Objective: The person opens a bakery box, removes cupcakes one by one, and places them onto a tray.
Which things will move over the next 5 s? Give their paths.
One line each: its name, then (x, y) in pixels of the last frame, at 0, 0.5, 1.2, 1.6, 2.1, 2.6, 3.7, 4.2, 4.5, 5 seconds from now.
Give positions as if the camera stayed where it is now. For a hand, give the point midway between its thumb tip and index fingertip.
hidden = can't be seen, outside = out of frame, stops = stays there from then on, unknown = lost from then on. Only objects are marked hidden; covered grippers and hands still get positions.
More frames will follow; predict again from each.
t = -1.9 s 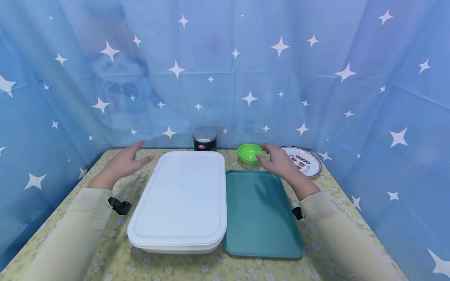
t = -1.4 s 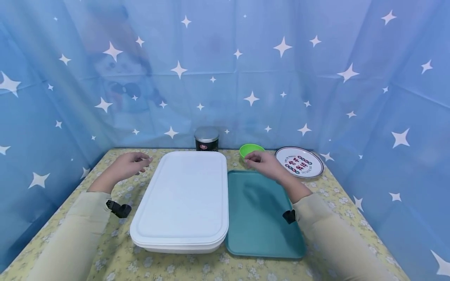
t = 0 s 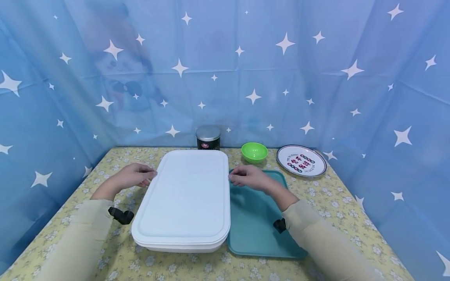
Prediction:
white plastic box lid: (188, 191) (188, 191) (188, 190) (187, 190) (188, 189) (188, 186) (177, 185) (171, 183) (165, 181) (152, 174)
left hand: (161, 172) (163, 173) (163, 175) (162, 176) (162, 176) (160, 172) (148, 173) (141, 171) (134, 169) (120, 165)
right hand: (235, 178) (233, 181) (233, 182) (233, 184) (232, 184) (232, 182) (223, 178) (218, 177) (212, 174) (198, 168)

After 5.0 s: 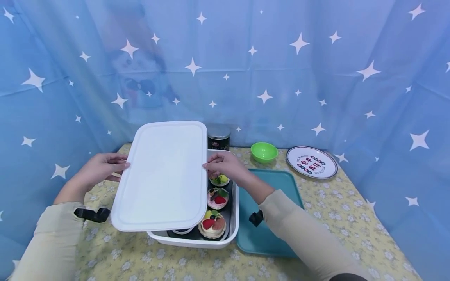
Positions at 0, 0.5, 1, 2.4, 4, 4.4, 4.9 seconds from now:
white plastic box lid: (165, 171) (153, 170) (143, 172) (119, 178) (127, 190) stops
left hand: (135, 161) (122, 160) (114, 163) (89, 166) (99, 182) (102, 182) (110, 173)
right hand: (209, 166) (198, 164) (188, 164) (163, 173) (164, 173) (164, 168) (183, 157)

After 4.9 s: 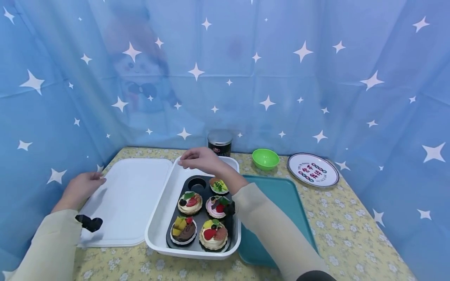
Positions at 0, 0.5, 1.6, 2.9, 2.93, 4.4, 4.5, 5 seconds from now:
cupcake with yellow and green fruit topping: (219, 186) (219, 186) (219, 186) (220, 187) (220, 187) (239, 168) (246, 167) (257, 168)
left hand: (109, 178) (123, 171) (170, 178) (173, 182) stops
right hand: (185, 163) (210, 159) (221, 184) (220, 186) (220, 186) (239, 164) (245, 162) (258, 164)

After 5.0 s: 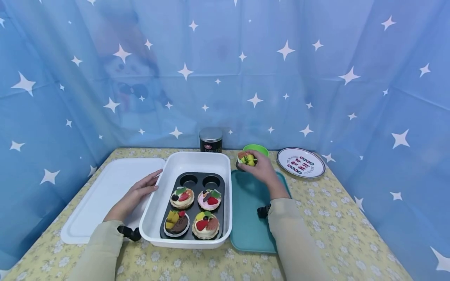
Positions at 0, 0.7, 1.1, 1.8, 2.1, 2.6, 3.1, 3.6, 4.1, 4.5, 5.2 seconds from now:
cupcake with yellow and green fruit topping: (246, 161) (245, 169) (245, 169) stops
right hand: (248, 158) (246, 167) (246, 167) (246, 167) (245, 167) (245, 166) (239, 160) (221, 175) (212, 199) stops

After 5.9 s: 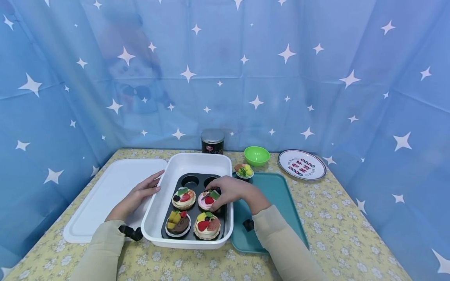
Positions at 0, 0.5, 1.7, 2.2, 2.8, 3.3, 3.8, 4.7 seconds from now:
pink frosted strawberry cupcake: (209, 200) (209, 198) (232, 183) (250, 172) (266, 170) (269, 174) stops
right hand: (212, 200) (213, 196) (235, 183) (254, 173) (270, 170) stops

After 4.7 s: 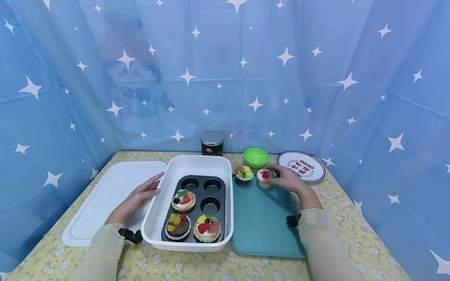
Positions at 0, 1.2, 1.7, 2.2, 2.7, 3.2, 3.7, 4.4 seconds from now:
right hand: (271, 174) (210, 186) (191, 196) (192, 198) stops

